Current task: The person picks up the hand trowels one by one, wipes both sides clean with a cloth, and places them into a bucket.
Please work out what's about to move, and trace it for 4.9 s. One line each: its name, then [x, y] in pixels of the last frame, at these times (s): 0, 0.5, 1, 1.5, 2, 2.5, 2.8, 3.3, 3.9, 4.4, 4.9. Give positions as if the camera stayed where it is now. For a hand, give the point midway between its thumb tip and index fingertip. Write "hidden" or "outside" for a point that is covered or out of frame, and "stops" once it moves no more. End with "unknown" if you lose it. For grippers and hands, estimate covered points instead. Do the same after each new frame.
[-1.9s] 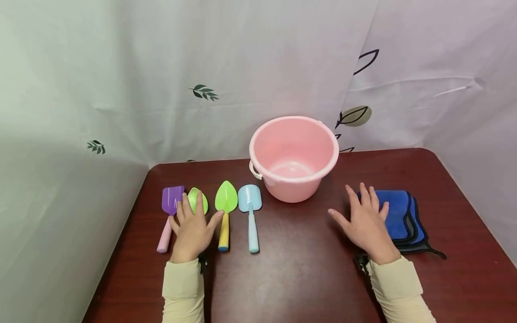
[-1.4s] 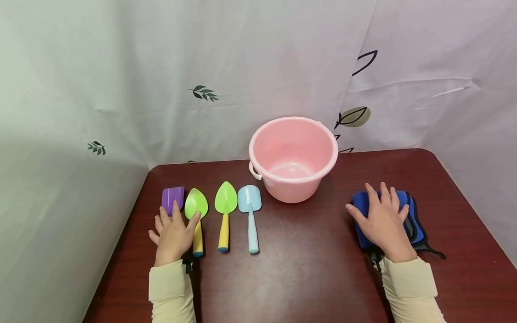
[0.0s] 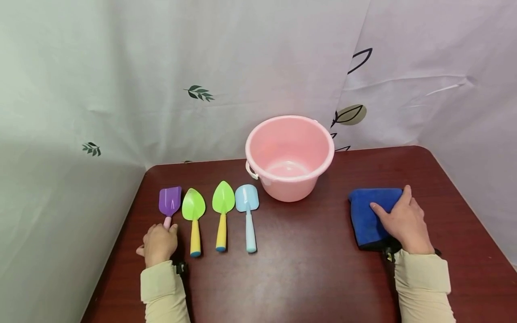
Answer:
purple trowel with pink handle: [168, 216] [168, 216] [169, 216] [169, 215] [170, 214] [171, 215] [169, 216] [170, 210] [185, 204] [206, 204] [221, 210]
blue cloth with black trim: [381, 218] [381, 218] [381, 219] [382, 221] [381, 221] [379, 222] [379, 221] [377, 215] [367, 209] [364, 206] [361, 205]
left hand: [162, 231] [157, 228] [156, 229] [159, 227] [161, 226] [164, 230] [162, 228] [160, 224] [178, 216] [198, 218] [212, 224]
right hand: [392, 196] [394, 198] [398, 203] [400, 207] [400, 207] [395, 206] [396, 203] [392, 195] [379, 192] [376, 188] [373, 189]

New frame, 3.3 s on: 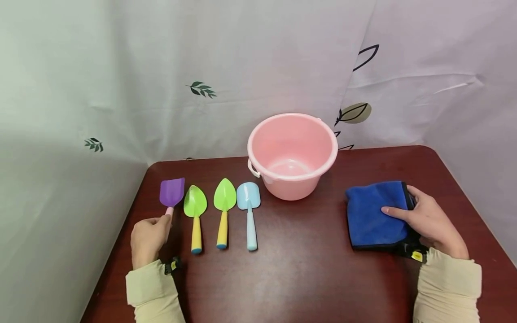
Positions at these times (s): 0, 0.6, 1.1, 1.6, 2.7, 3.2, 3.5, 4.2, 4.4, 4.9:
purple trowel with pink handle: [170, 207] [187, 202] [207, 203] [222, 210] [249, 222] [261, 225] [268, 230] stops
blue cloth with black trim: [380, 216] [372, 210] [369, 208] [366, 207] [346, 209] [326, 213] [313, 216] [295, 232] [297, 232] [298, 236]
left hand: [161, 220] [179, 213] [199, 215] [213, 221] [232, 238] [244, 242] [247, 245] [255, 247] [257, 245] [259, 243]
right hand: [395, 196] [382, 192] [380, 188] [376, 189] [353, 196] [334, 204] [319, 206] [296, 227] [291, 233] [287, 248]

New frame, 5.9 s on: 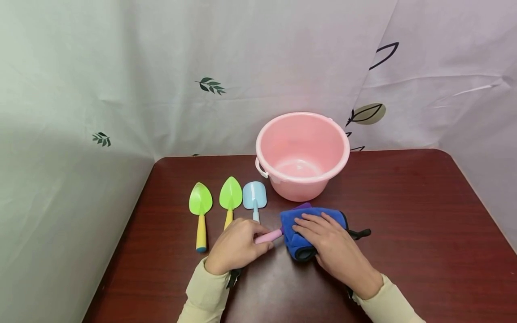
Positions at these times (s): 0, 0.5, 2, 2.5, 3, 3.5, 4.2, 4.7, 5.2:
blue cloth with black trim: [313, 232] [320, 223] [302, 230] [302, 231] [307, 227] [312, 224] [319, 214] [327, 210] [328, 209]
left hand: [268, 244] [265, 243] [264, 246] [265, 241] [263, 240] [261, 239] [254, 244] stops
right hand: [302, 238] [318, 227] [293, 234] [290, 240] [296, 235] [304, 230] [326, 218] [338, 211] [339, 209]

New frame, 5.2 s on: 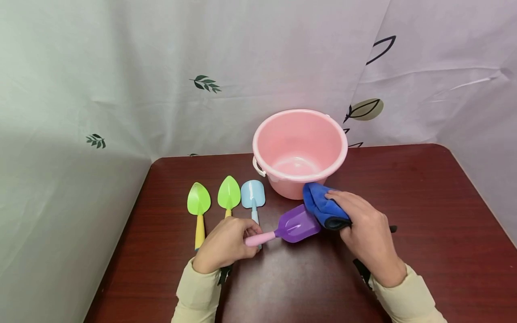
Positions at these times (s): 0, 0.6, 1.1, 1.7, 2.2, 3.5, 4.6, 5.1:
purple trowel with pink handle: [276, 233] [277, 232] [277, 231] [278, 221] [280, 221] [277, 225] [278, 218] [274, 217]
blue cloth with black trim: [326, 207] [326, 208] [325, 208] [323, 209] [317, 213] [305, 227] [315, 213] [320, 209]
left hand: [254, 247] [256, 247] [257, 242] [260, 235] [260, 232] [267, 233] [260, 230] [254, 228]
right hand: [337, 206] [333, 205] [330, 205] [328, 207] [317, 210] [305, 232] [322, 217] [329, 212]

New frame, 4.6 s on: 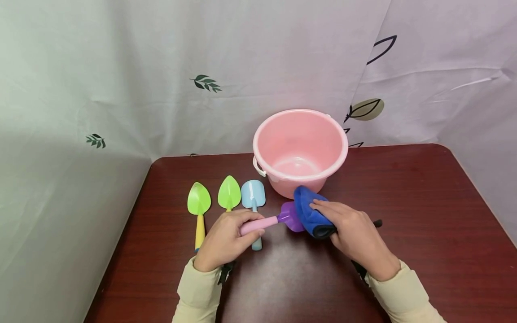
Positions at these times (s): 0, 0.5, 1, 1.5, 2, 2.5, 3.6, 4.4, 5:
purple trowel with pink handle: [279, 218] [274, 217] [277, 218] [276, 223] [276, 224] [280, 222] [277, 222] [260, 225] [245, 211]
blue cloth with black trim: [315, 213] [320, 210] [312, 216] [304, 225] [305, 227] [307, 223] [320, 215] stops
left hand: [260, 230] [255, 228] [259, 229] [267, 230] [267, 230] [264, 231] [258, 232] [238, 236] [220, 217]
right hand: [323, 217] [330, 212] [320, 214] [310, 227] [308, 230] [310, 226] [326, 216] [332, 214] [331, 215]

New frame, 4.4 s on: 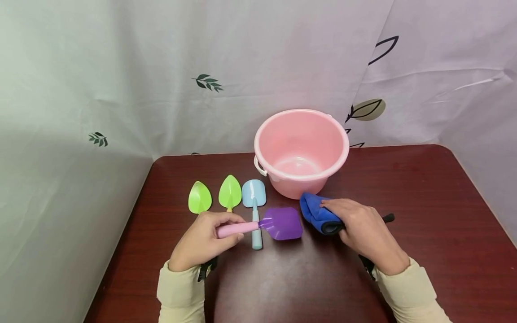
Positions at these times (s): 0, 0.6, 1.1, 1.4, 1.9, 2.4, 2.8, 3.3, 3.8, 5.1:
purple trowel with pink handle: [261, 224] [246, 210] [260, 161] [274, 152] [279, 160] [278, 164] [278, 164] [275, 161] stops
left hand: [238, 234] [221, 215] [236, 165] [258, 152] [269, 155] [273, 161] [274, 161] [274, 141] [212, 150] [192, 228]

